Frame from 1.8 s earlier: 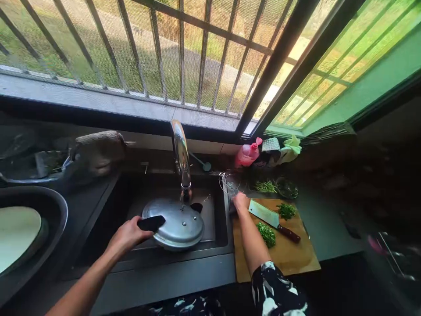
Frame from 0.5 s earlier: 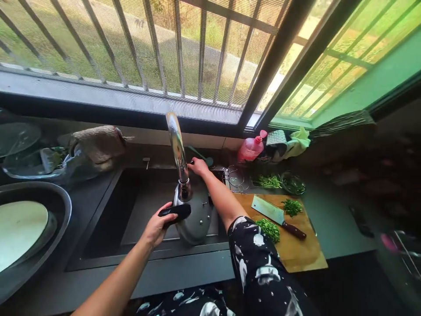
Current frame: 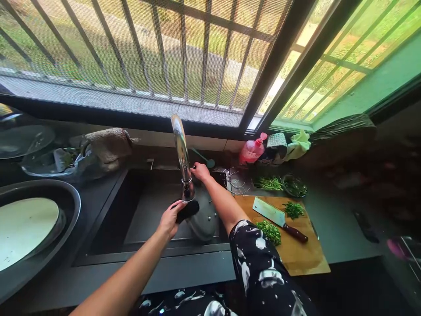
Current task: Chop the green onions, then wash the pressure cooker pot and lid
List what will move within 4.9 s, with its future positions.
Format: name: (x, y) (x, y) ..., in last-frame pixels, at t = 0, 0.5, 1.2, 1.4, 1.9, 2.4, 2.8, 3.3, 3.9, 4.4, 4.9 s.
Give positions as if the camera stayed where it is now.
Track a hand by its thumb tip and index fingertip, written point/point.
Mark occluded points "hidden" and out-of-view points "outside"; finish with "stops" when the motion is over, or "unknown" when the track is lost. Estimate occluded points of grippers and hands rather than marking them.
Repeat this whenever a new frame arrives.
metal pressure cooker lid with black handle: (201, 213) (198, 213) (195, 214) (196, 214) (199, 210) (201, 204) (205, 207) (200, 205) (191, 211) (195, 211) (193, 206)
gray-brown knitted dishcloth: hidden (205, 156) (173, 127) (169, 131) (175, 128) stops
brown scrubbing rag: (227, 161) hidden hidden hidden (230, 160) (192, 199) (192, 200) (192, 203) (183, 208) (184, 207) (180, 205)
teal long-handled spoon: (208, 162) (208, 162) (208, 162) (208, 162) (208, 162) hidden hidden hidden (206, 180) (207, 146) (192, 160)
left hand: (187, 203)/(183, 201) (183, 202)/(180, 202) (183, 206)/(180, 203) (183, 206)/(180, 202) (182, 202)/(180, 198) (179, 202)/(179, 203) (176, 207)/(175, 207) (174, 206)/(174, 206) (169, 218)/(168, 214) (170, 217)/(170, 213) (173, 218)/(173, 212)
right hand: (189, 169)/(193, 169) (208, 148)/(209, 147) (172, 113)/(174, 115) (195, 121)/(193, 116) (224, 163)/(226, 155) (186, 205)/(186, 201) (182, 207)/(182, 203) (192, 196)/(191, 193) (205, 179)/(204, 178) (204, 153)/(201, 152) (182, 209)/(180, 203)

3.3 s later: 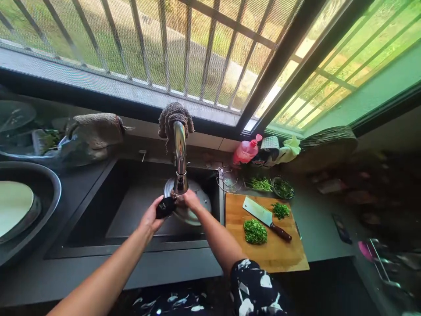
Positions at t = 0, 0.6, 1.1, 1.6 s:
metal pressure cooker lid with black handle: (191, 201) (182, 207) (186, 207) (184, 201)
brown scrubbing rag: (184, 198) (173, 203) (175, 202) (172, 199)
teal long-handled spoon: hidden (199, 177) (203, 143) (187, 156)
left hand: (165, 200)/(165, 199) (158, 212)/(158, 208) (160, 211)/(159, 207) (163, 212)/(163, 207)
right hand: (184, 191)/(183, 189) (198, 176)/(198, 175) (200, 149)/(197, 148) (173, 204)/(171, 198)

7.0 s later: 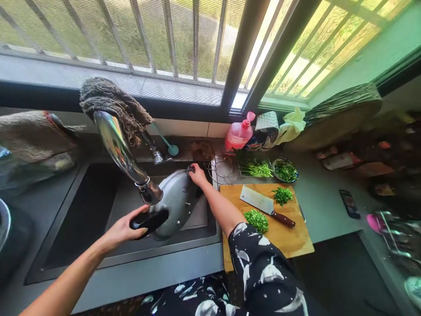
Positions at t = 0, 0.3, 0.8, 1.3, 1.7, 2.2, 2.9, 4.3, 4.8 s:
metal pressure cooker lid with black handle: (175, 204) (169, 207) (168, 203) (171, 206) (173, 205) (174, 207) (174, 207) (169, 209) (175, 206)
right hand: (190, 173)/(188, 167) (188, 182)/(182, 176) (181, 177)/(176, 173) (182, 178)/(175, 173) (185, 177)/(182, 168) (181, 178)/(179, 173) (186, 176)/(183, 174) (187, 183)/(184, 182) (165, 193)/(163, 192)

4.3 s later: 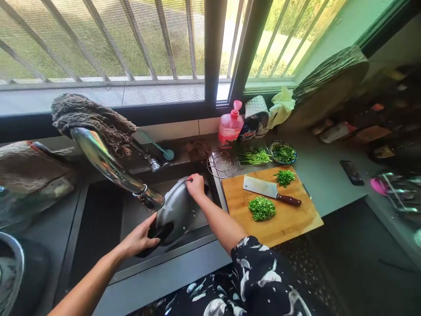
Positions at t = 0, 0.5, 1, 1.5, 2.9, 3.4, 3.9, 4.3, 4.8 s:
left hand: (159, 236)/(166, 211) (164, 220)/(167, 211) (166, 217)/(164, 210) (167, 219)/(168, 210) (156, 236)/(165, 217) (156, 237)/(164, 218) (154, 232)/(155, 217) (165, 219)/(163, 214) (164, 219)/(161, 216)
right hand: (188, 184)/(186, 183) (169, 198)/(167, 197) (174, 193)/(172, 194) (177, 192)/(174, 192) (181, 185)/(180, 183) (187, 182)/(186, 181) (184, 180)/(183, 179) (187, 188)/(186, 187) (181, 196)/(179, 195)

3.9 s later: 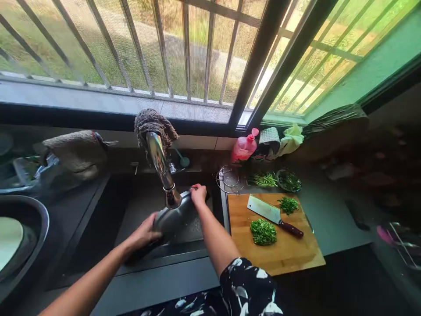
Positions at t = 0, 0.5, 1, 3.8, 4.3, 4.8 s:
metal pressure cooker lid with black handle: (176, 218) (184, 214) (178, 215) (179, 209) (173, 211) (174, 215)
left hand: (160, 230)/(163, 216) (172, 220)/(171, 215) (171, 220)/(168, 216) unknown
right hand: (195, 187)/(194, 186) (196, 195)/(195, 193) (190, 201)/(188, 199) (198, 196)/(195, 196) (195, 197)/(193, 197) (198, 203)/(196, 202)

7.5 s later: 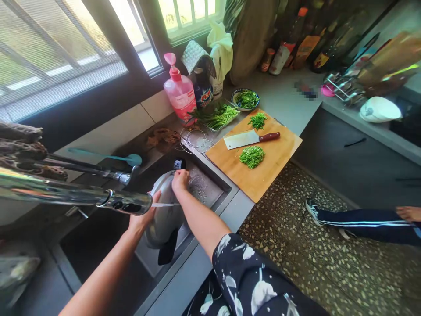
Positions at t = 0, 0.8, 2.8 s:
left hand: (160, 195)/(158, 197) (171, 194)/(168, 198) unknown
right hand: (175, 181)/(173, 180) (185, 189)/(185, 186) (175, 193)/(173, 183)

